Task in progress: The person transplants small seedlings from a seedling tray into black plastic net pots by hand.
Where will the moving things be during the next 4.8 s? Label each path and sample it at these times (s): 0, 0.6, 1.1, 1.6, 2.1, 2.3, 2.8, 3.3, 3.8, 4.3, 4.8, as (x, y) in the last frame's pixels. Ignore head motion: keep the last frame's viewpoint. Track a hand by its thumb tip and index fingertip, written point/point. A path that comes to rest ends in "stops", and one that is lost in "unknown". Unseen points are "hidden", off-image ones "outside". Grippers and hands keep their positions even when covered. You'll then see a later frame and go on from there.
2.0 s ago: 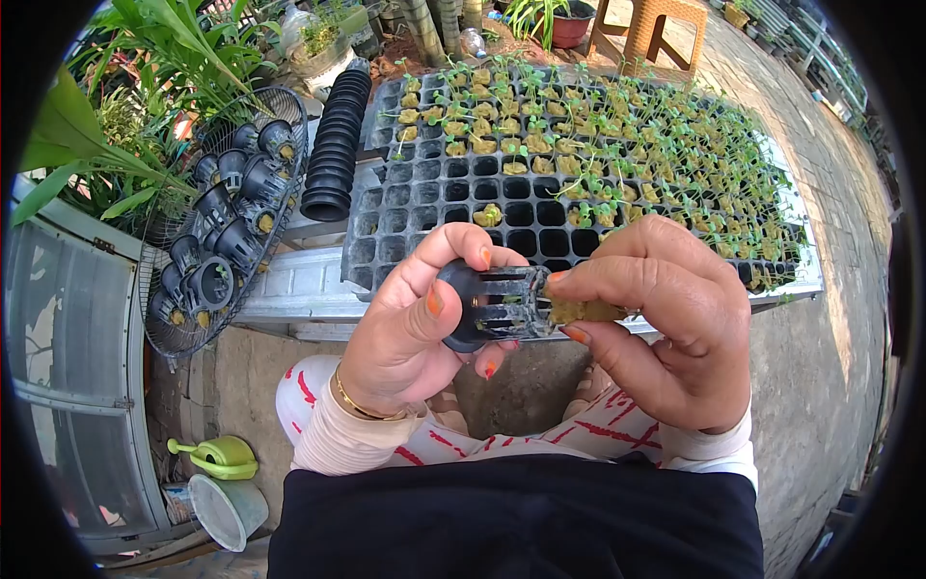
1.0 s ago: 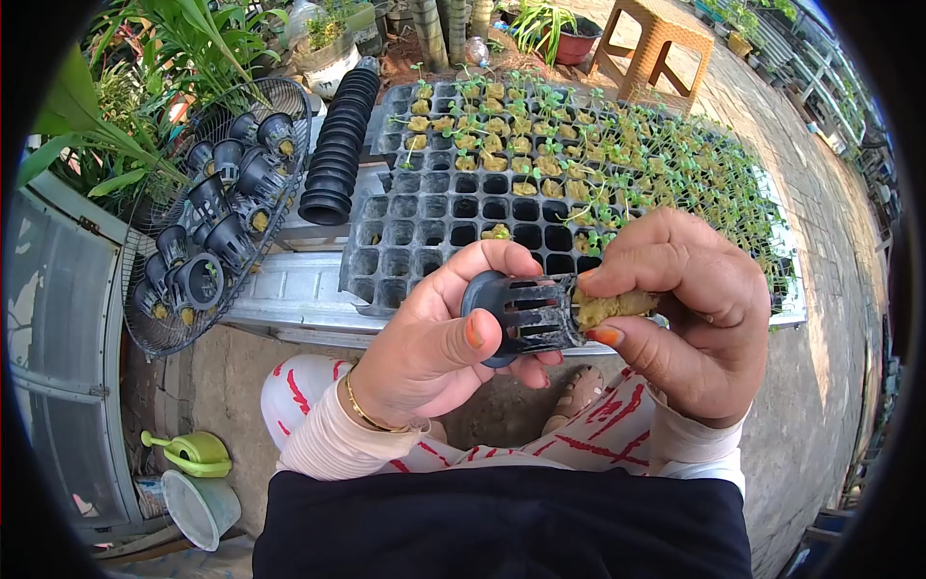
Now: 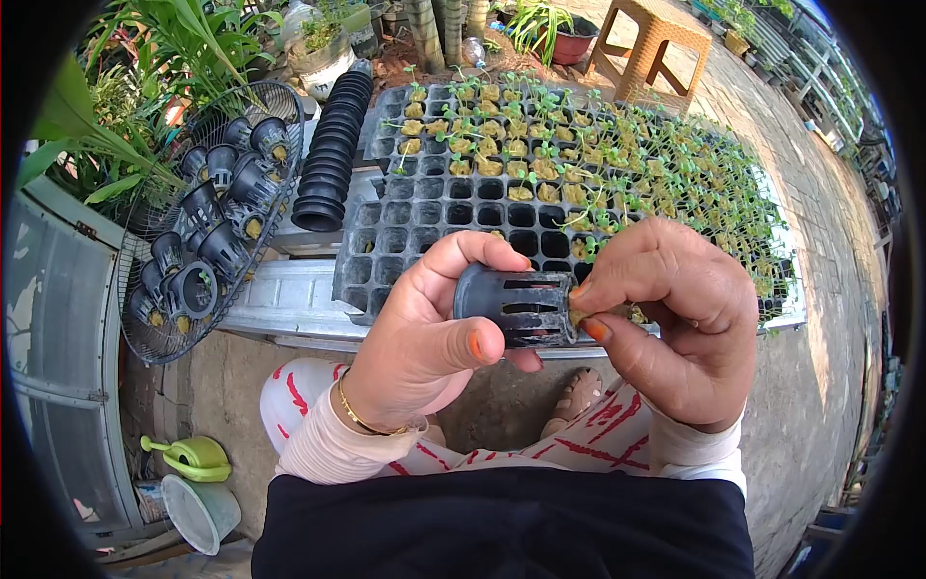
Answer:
black slotted net pot: (514, 308) (518, 316) (519, 312) (523, 368) (566, 234) (528, 214) (170, 190) (131, 206) (149, 225) (138, 236) (112, 265)
seedling in rockwool plug: (579, 308) (581, 318) (592, 304) (529, 343) (538, 300) (508, 283) (216, 231) (162, 209) (155, 219) (145, 234) (129, 259)
left hand: (481, 329)/(513, 249) (487, 344)/(520, 262) (527, 423)/(509, 235) (559, 448)/(511, 236) (493, 336)/(493, 215) (445, 307)/(457, 218) (112, 277)/(160, 194) (71, 367)/(87, 306) (74, 390)/(81, 328) (62, 341)/(82, 266) (301, 256)/(271, 197)
right hand: (595, 338)/(595, 311) (585, 350)/(598, 309) (596, 371)/(610, 237) (543, 378)/(532, 289) (565, 318)/(558, 191) (531, 286)/(525, 175) (198, 206)/(222, 152) (151, 209)/(153, 162) (157, 208)/(161, 200) (112, 160)/(118, 151) (737, 105)/(604, 95)

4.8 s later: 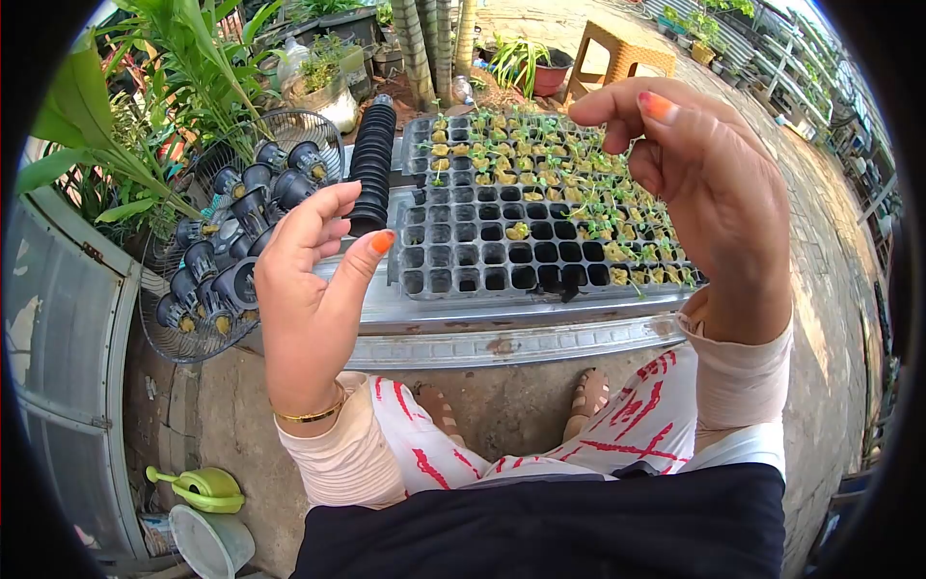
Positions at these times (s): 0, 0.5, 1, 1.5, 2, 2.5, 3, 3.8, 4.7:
thin wooden stick: hidden (715, 188) (679, 219) (657, 210) (672, 230) hidden hidden (644, 233) (630, 241)
left hand: (383, 231)/(350, 189) (557, 225)/(552, 180) (576, 255)/(584, 216) (573, 260)/(593, 214) (580, 259)/(600, 215) (581, 261)/(610, 212) (579, 258)/(597, 217) (587, 263)/(608, 233) (590, 275)/(594, 248)
right hand: (660, 104)/(596, 111) (743, 178)/(714, 173) (687, 213)/(683, 218) (668, 211)/(665, 202) (677, 222)/(675, 217) (670, 215)/(668, 211) (667, 220)/(668, 225) (665, 222)/(663, 227) (644, 227)/(640, 233)

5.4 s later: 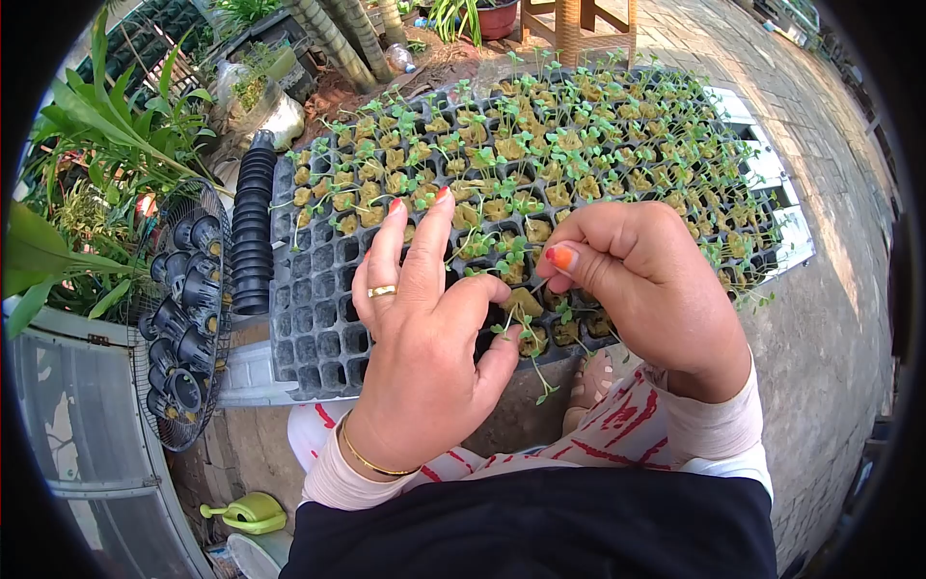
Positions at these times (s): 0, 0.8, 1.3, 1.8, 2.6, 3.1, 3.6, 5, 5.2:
seedling in rockwool plug: (522, 304) (497, 302) (446, 323) (453, 333) (417, 314) (393, 313) (410, 319) (435, 338) (434, 338)
thin wooden stick: (540, 285) (587, 279) (486, 344) hidden hidden hidden hidden hidden hidden
left hand: (489, 335)/(493, 302) (468, 331)/(454, 294) (428, 356)/(411, 315) (435, 408)/(408, 327) (409, 350)/(377, 311) (390, 356)/(361, 300) (393, 367)/(390, 284) (422, 374)/(421, 307) (422, 378)/(427, 307)
right hand: (560, 249)/(561, 265) (655, 209)/(622, 246) (499, 359)/(484, 301) (479, 366)/(456, 300) (605, 449)/(562, 306) (520, 381)/(512, 363) (489, 399)/(473, 399) (495, 400)/(488, 400) (493, 395)/(486, 395)

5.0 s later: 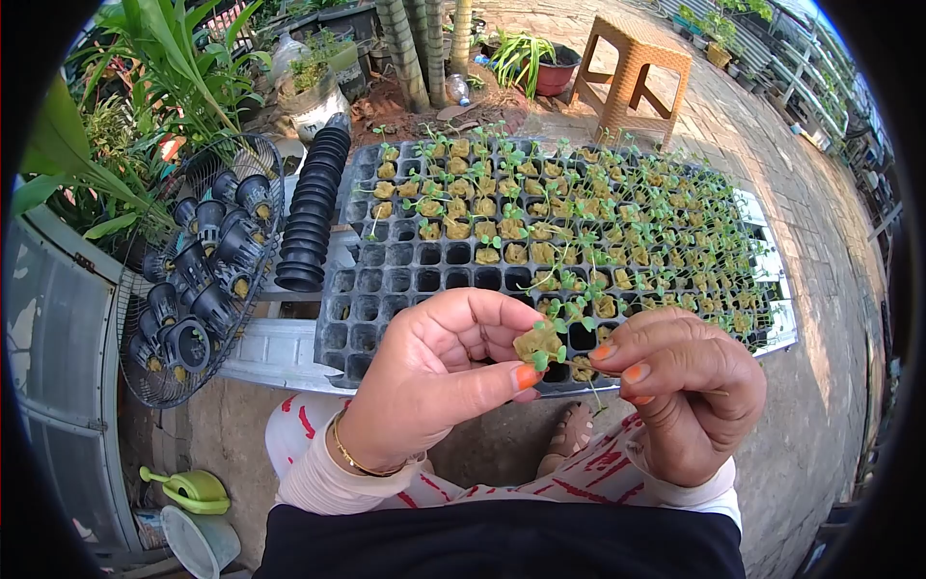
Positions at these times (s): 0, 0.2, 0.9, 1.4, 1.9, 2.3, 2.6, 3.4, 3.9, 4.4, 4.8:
seedling in rockwool plug: (538, 345) (538, 345) (536, 344) (534, 343) (531, 344) (530, 339) (530, 340) (525, 339) (497, 341) (438, 416) (466, 506)
thin wooden stick: hidden hidden hidden hidden hidden hidden hidden (598, 348) (661, 384) (526, 460) hidden
left hand: (529, 373)/(527, 317) (529, 376)/(534, 318) (529, 377)/(532, 319) (525, 375)/(526, 316) (525, 375)/(523, 315) (522, 365)/(522, 309) (522, 368)/(528, 315) (514, 363)/(513, 310) (456, 346)/(495, 307) (386, 422)/(450, 381) (422, 509)/(486, 480)
right hand: (623, 385)/(624, 382) (618, 382)/(619, 379) (612, 382)/(600, 382) (616, 399)/(590, 396) (603, 407)/(584, 397) (599, 427)/(590, 400) (577, 437)/(569, 403) (620, 407)/(628, 384) (636, 399)/(631, 374) (591, 497)/(591, 497) (550, 505)/(569, 487)

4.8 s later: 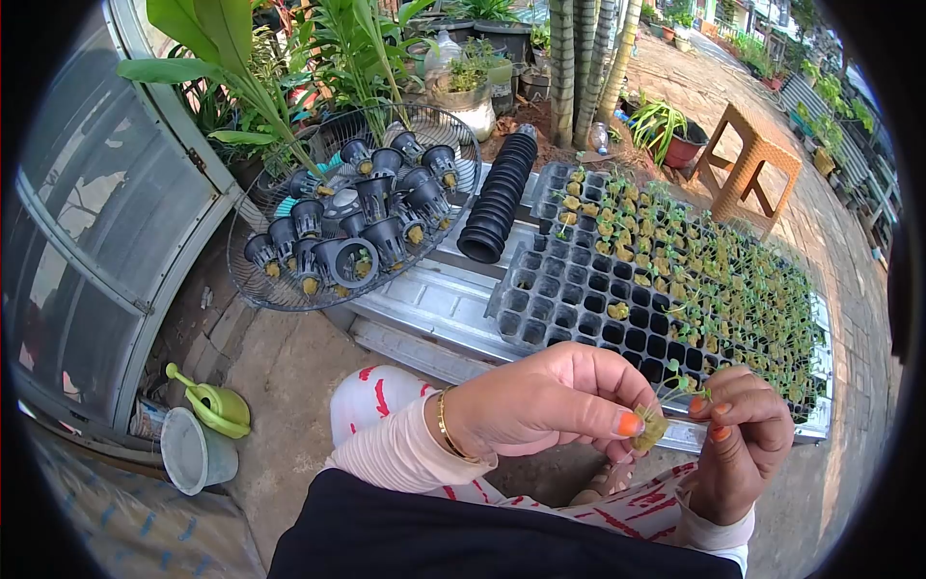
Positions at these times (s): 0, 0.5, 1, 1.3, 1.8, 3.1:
seedling in rockwool plug: (647, 428) (627, 375) (645, 368) (660, 362) (688, 360) hidden
black slotted net pot: (480, 246) (480, 246) (480, 246) (483, 245) (487, 251) (475, 273)
left hand: (627, 420)/(656, 416) (603, 379)/(630, 359) (537, 300)/(532, 272) (489, 258)/(480, 235) (471, 247)/(482, 236) (467, 269)/(489, 250)
right hand: (702, 430)/(713, 420) (628, 416)/(646, 344) (630, 399)/(655, 342) (651, 391)/(672, 336) (678, 386)/(696, 332) unknown

